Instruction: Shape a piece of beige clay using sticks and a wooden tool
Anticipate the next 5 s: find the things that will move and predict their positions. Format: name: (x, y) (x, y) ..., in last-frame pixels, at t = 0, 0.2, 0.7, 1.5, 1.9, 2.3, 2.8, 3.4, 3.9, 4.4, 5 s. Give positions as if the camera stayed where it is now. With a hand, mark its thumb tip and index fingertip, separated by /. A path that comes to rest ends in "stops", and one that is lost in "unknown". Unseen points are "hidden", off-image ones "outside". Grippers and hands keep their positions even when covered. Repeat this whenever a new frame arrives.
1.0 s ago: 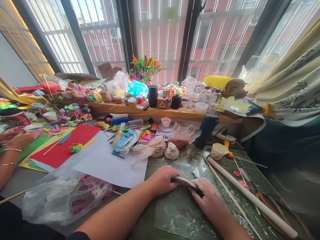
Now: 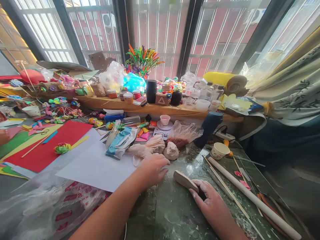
beige clay slab: (185, 181) (186, 181) (187, 181) (188, 178) (188, 178) (189, 178) stops
short thin wooden stick: (154, 164) (155, 164) (155, 147) (193, 183) (191, 185) (189, 188) (189, 188) (189, 185) stops
left hand: (168, 173)/(170, 169) (153, 166)/(155, 165) (149, 140)/(149, 138) (182, 187)/(189, 169) (182, 186)/(189, 170) (183, 189)/(189, 171) (185, 188)/(190, 171) (182, 188)/(191, 172) stops
right hand: (192, 191)/(190, 182) (193, 185)/(190, 181) (201, 185)/(197, 178) (209, 198)/(198, 187) (210, 201)/(196, 188) (208, 200)/(196, 194) (200, 195)/(196, 197) (203, 193)/(204, 194) (197, 189)/(199, 193) (202, 189)/(203, 192) (201, 189)/(200, 191)

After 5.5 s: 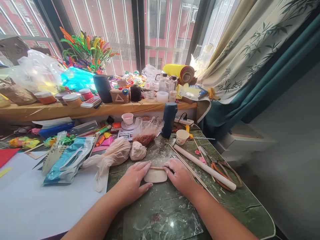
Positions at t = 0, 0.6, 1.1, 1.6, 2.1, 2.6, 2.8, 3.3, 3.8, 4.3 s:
beige clay slab: (155, 175) (155, 175) (156, 175) (154, 177) (155, 177) (160, 177) (156, 177) (153, 167) (155, 178) (152, 174)
short thin wooden stick: (157, 168) (156, 167) (156, 167) (152, 169) (155, 178) (159, 182) (159, 181) (165, 177) (174, 152) (172, 157)
left hand: (149, 185)/(153, 164) (150, 183)/(153, 167) (150, 184)/(152, 169) (150, 189)/(152, 171) (151, 180)/(153, 169) (153, 190)/(162, 174) (153, 186)/(158, 173) (145, 171)/(151, 170) (151, 189)/(157, 171) (152, 182)/(152, 159)
right hand: (165, 168)/(162, 170) (162, 175)/(160, 168) (159, 185)/(158, 168) (159, 188)/(157, 166) (159, 184)/(157, 168) (160, 186)/(159, 173) (161, 185)/(158, 174) (177, 180)/(173, 178) (178, 169)/(176, 159) (156, 175)/(154, 169)

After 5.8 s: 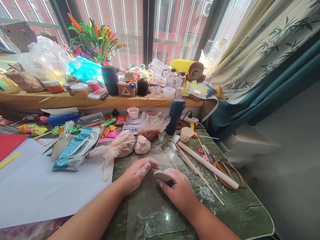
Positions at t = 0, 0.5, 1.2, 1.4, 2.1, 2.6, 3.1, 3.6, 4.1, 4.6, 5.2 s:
beige clay slab: (162, 175) (162, 173) (161, 173) (160, 172) (158, 172) (159, 172) (159, 174) (158, 173) (160, 171) (164, 166) (162, 167)
left hand: (151, 164)/(158, 168) (151, 161)/(159, 166) (157, 174)/(158, 174) (156, 174)/(158, 174) (154, 171)/(155, 168) (157, 174)/(160, 171) (156, 176)/(160, 176) (153, 176)/(155, 173) (154, 174)/(158, 172) (147, 157)/(150, 153) (152, 163)/(154, 158)
right hand: (159, 179)/(159, 182) (162, 176)/(161, 178) (161, 181)/(163, 181) (161, 179)/(165, 182) (165, 175)/(165, 177) (166, 176)/(163, 176) (164, 178)/(162, 181) (164, 178)/(162, 171) (166, 174)/(163, 171) stops

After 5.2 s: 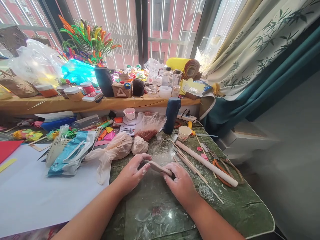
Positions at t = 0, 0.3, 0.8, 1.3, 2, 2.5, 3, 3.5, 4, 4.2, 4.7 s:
beige clay slab: (159, 168) (159, 168) (158, 168) (159, 168) (160, 170) (164, 168) (160, 170) (159, 174) (158, 171) (157, 173) (163, 167)
left hand: (149, 165)/(151, 159) (148, 162)/(150, 158) (151, 170)/(151, 159) (156, 175)/(152, 166) (155, 172)/(155, 168) (145, 159)/(149, 158) (146, 159)/(149, 158) (154, 178)/(155, 167) (160, 177)/(159, 170) (156, 176)/(154, 174) (156, 174)/(158, 171)
right hand: (165, 173)/(161, 173) (165, 173)/(163, 173) (164, 174)/(162, 174) (164, 173)/(164, 165) (162, 173)/(159, 169) (165, 172)/(162, 170) (163, 173)/(161, 176) (161, 177)/(158, 178) (159, 180)/(158, 179) (163, 175)/(162, 172) (163, 171)/(160, 169)

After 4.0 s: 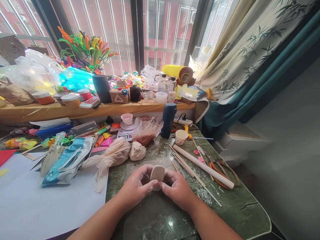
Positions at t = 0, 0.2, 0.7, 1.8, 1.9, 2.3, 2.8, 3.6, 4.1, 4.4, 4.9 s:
beige clay slab: (157, 176) (156, 179) (162, 172) (165, 171) (165, 170) (164, 172) (162, 177) (156, 175) (158, 176) (157, 178) (157, 180)
left hand: (159, 182)/(158, 175) (154, 182)/(152, 180) (155, 179)/(157, 176) (149, 170)/(149, 171) (149, 170)/(149, 171) (150, 171)/(151, 172) (155, 181)/(155, 177) (154, 180)/(154, 169) (156, 178)/(157, 175) (156, 178)/(155, 177) (152, 168)/(160, 177)
right hand: (158, 185)/(157, 184) (161, 180)/(160, 177) (161, 176)/(159, 174) (163, 174)/(161, 175) (163, 174)/(161, 174) (162, 176)/(159, 175) (160, 181)/(159, 178) (161, 179)/(159, 177) (160, 177)/(158, 173) (160, 179)/(160, 177) (161, 179)/(157, 178)

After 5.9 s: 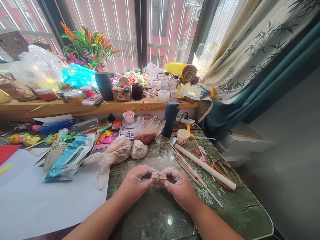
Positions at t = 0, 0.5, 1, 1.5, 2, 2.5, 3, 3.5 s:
left hand: (157, 180)/(159, 179) (157, 182)/(158, 180) (159, 185)/(156, 187) (157, 179)/(158, 180) (156, 182)/(158, 177) (150, 166)/(152, 164) stops

